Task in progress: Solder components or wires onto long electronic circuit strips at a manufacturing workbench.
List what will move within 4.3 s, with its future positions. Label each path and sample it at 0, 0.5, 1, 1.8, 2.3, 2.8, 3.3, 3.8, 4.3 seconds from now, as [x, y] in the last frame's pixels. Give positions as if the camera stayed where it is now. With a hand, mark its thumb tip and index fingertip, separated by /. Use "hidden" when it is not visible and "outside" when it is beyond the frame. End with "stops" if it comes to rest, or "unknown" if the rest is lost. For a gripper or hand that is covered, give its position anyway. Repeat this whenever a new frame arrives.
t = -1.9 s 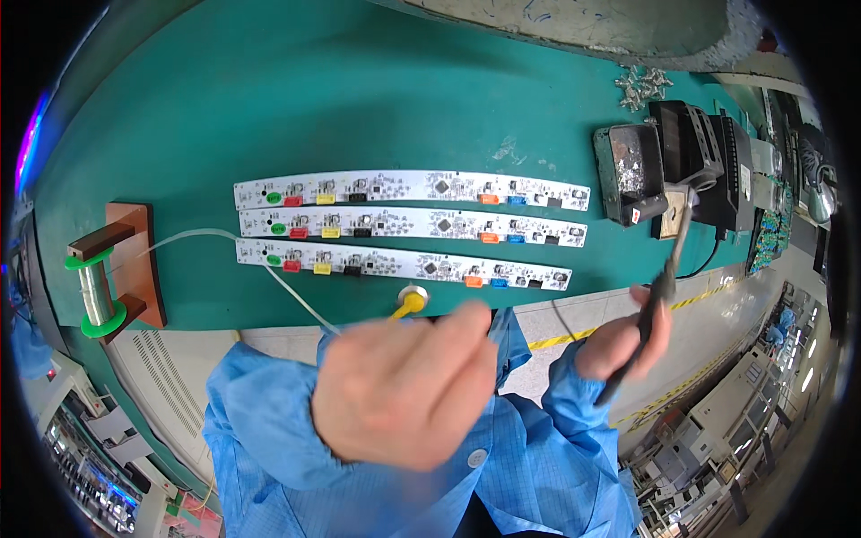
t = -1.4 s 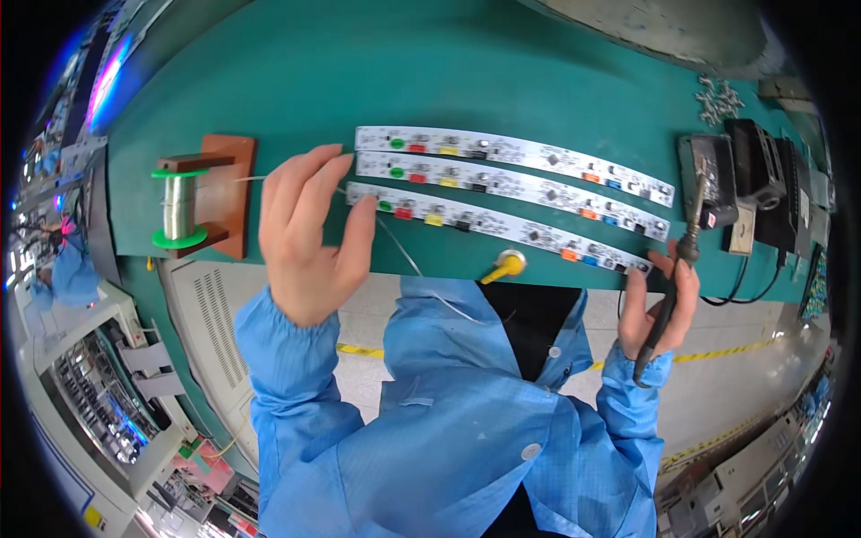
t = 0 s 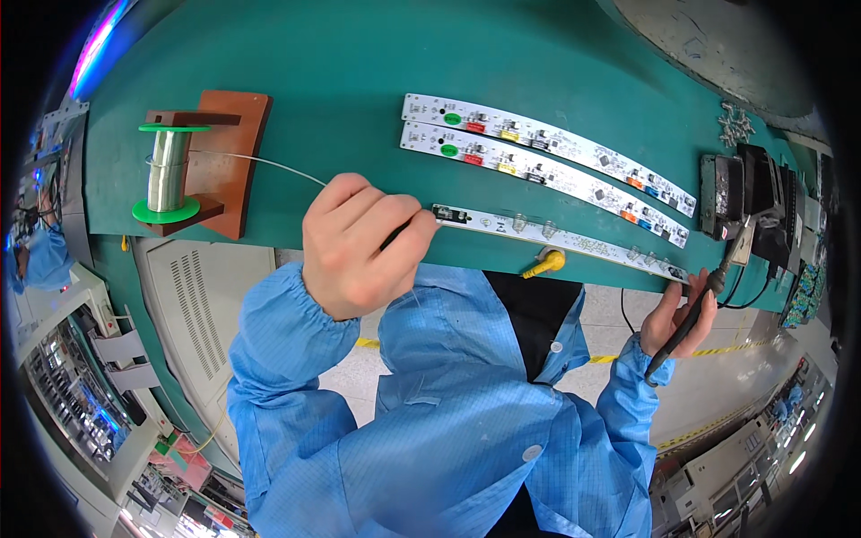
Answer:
soldering iron: [716, 280] [717, 305] [708, 302] [709, 301] [709, 297] [718, 297] [726, 296] stops
long white circuit strip: [572, 242] [602, 248] [630, 250] [620, 245] [610, 243] [633, 252] [651, 260] [588, 242] [592, 250]
small metal spring: hidden hidden hidden hidden hidden hidden hidden [481, 199] [519, 219]
left hand: [412, 225]/[423, 221] [637, 216]/[678, 207] [705, 112]/[716, 106] [701, 124]/[702, 113] [699, 122]/[701, 110] [701, 121]/[701, 117] [670, 210]/[679, 201] [447, 209]/[478, 197] [496, 213]/[527, 205]
right hand: [678, 289]/[712, 292] [666, 290]/[718, 315] stops

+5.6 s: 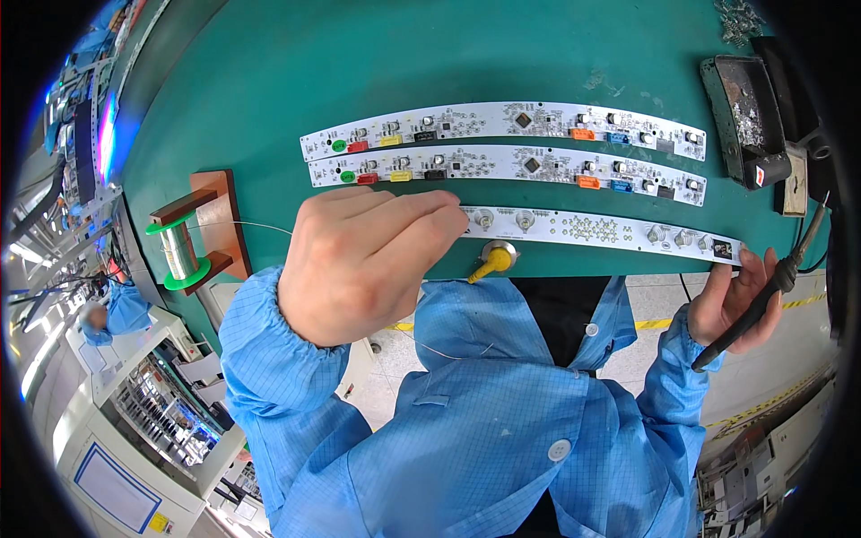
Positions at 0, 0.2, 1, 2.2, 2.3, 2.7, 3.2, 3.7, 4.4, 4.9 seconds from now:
left hand: [410, 243]/[447, 218] [425, 246]/[443, 232] [424, 250]/[453, 225] [430, 245]/[447, 225] [435, 245]/[443, 227] [436, 255]/[438, 232] [436, 254]/[445, 233] stops

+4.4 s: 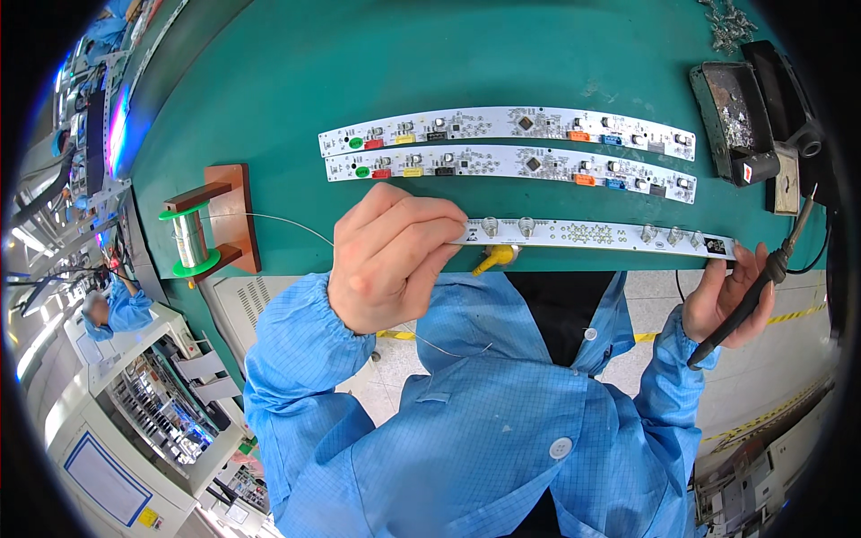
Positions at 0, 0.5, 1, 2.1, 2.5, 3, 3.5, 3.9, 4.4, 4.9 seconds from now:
soldering iron: [775, 266] [776, 267] [775, 265] [776, 267] [777, 264] [781, 242] [780, 261] stops
long white circuit strip: [579, 234] [580, 233] [578, 232] [581, 231] [581, 229] [581, 223] [584, 238] [584, 239] [597, 239] [578, 239]
left hand: [441, 240]/[453, 227] [444, 244]/[453, 229] [438, 241]/[449, 228] [442, 241]/[455, 227] [444, 238]/[453, 220] [445, 236]/[454, 212] [445, 251]/[443, 244] [449, 249]/[452, 234] [447, 244]/[471, 229] [443, 243]/[466, 236]
right hand: [723, 259]/[771, 282] [723, 259]/[771, 282] [723, 258]/[772, 282] [724, 258]/[771, 281] [724, 257]/[771, 279] [730, 246]/[778, 255] [730, 257]/[776, 277] stops

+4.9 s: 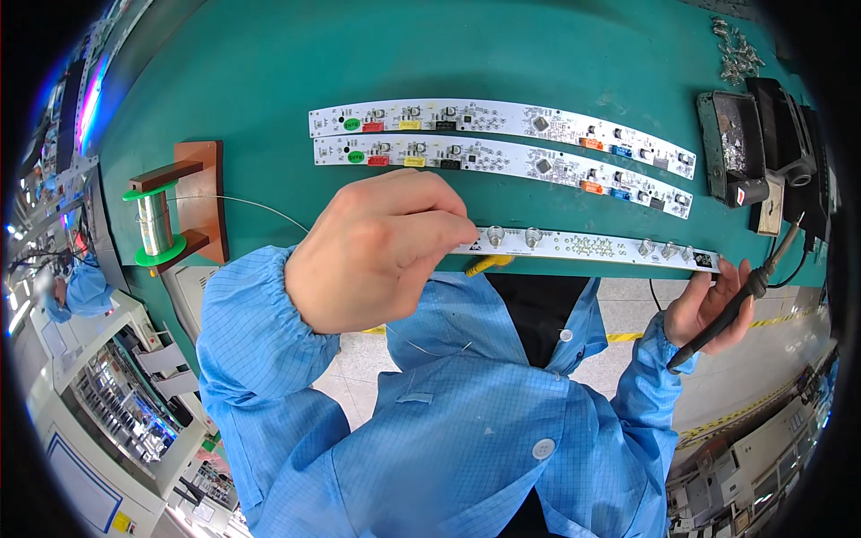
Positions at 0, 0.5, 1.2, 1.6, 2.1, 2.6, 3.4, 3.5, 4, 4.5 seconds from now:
soldering iron: [756, 282] [756, 283] [760, 280] [764, 246] [769, 265] [639, 323] [613, 263] [614, 264] [608, 236] [606, 229]
long white circuit strip: [572, 245] [571, 245] [573, 243] [573, 225] [573, 218] [573, 218] [573, 218] [573, 218] [566, 215] [563, 218]
thin solder wire: [292, 221] [292, 221] [292, 221] [292, 221] [313, 237] [317, 226] [255, 234] [252, 230] [263, 222] [266, 223]
left hand: [437, 241]/[466, 235] [429, 241]/[465, 233] [431, 240]/[454, 233] [429, 230]/[454, 207] [453, 364]/[461, 346] [466, 393]/[460, 382] [449, 283]/[444, 278] [453, 265]/[444, 261] [451, 255]/[438, 266] [455, 256]/[439, 268]
right hand: [708, 272]/[753, 297] [708, 272]/[753, 299] [711, 272]/[758, 292] [717, 251]/[760, 255] [720, 267]/[766, 276] [565, 403]/[650, 378] [636, 384]/[639, 286] [646, 359]/[646, 279] [652, 275]/[639, 227] [649, 262]/[634, 223]

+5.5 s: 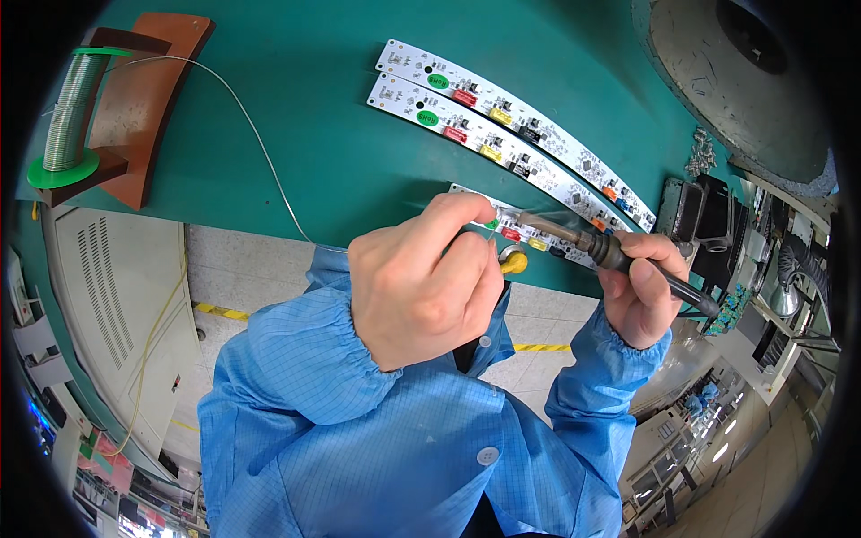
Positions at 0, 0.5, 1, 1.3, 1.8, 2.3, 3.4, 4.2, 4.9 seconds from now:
soldering iron: [605, 252] [642, 285] [665, 283] [675, 285] [670, 281] [685, 300] [697, 311] [683, 315] [696, 293]
long white circuit strip: [552, 242] [551, 241] [583, 252] [592, 254] [571, 247] [574, 253] [620, 273] [665, 304] outside
thin solder wire: [265, 155] [276, 143] [313, 155] [379, 231] stops
left hand: [470, 246]/[469, 254] [471, 247]/[470, 254] [457, 250]/[455, 253] [436, 212]/[443, 202] [419, 210]/[423, 200] [403, 192]/[391, 194] [307, 190]/[330, 138] [253, 159]/[282, 103] unknown
right hand: [643, 271]/[629, 244] [675, 318]/[665, 292] [645, 313]/[670, 288] [629, 296]/[673, 291] [625, 284]/[671, 287] [644, 296]/[687, 308] [649, 312]/[696, 323] [641, 319]/[686, 332] [676, 331]/[697, 299]

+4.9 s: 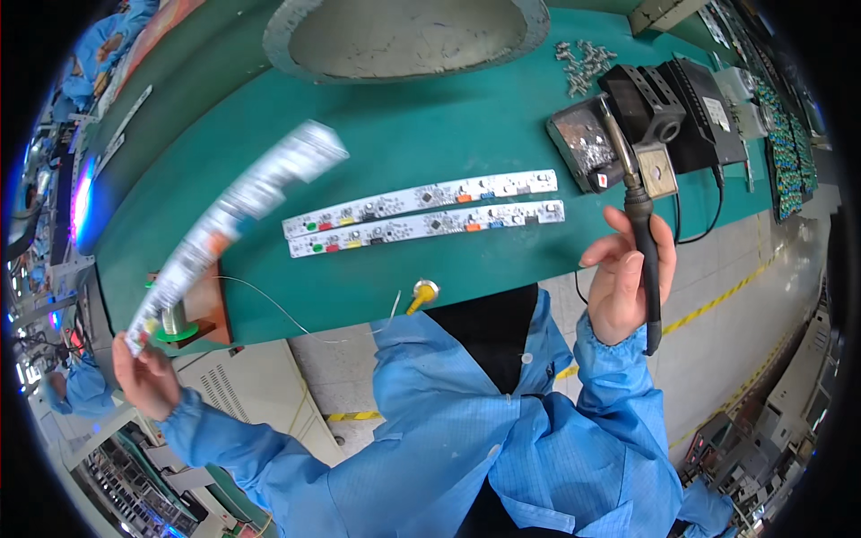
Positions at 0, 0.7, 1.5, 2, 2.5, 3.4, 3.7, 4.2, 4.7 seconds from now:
soldering iron: [638, 206] [591, 185] [601, 194] [633, 215] [629, 223] [597, 251] [589, 243] [598, 213] [604, 218]
long white circuit strip: [226, 222] [209, 62] stops
long white circuit strip: [420, 226] [420, 226] [421, 248] [430, 264] [427, 272] [418, 278] [409, 275] [195, 239] [205, 64]
left hand: [120, 340]/[128, 328] [253, 211]/[248, 218] [292, 266]/[292, 274] [290, 289]/[296, 279] [289, 310]/[294, 288] [251, 299]/[255, 272] [243, 301]/[245, 274] [112, 354]/[116, 338] [222, 100]/[212, 109]
right hand: [636, 261]/[651, 210] [567, 226]/[591, 188] [570, 239]/[602, 201] [598, 246]/[635, 221] [603, 248]/[634, 232] [556, 282]/[602, 268] [553, 279]/[600, 258] [580, 275]/[610, 220] [586, 266]/[614, 222]

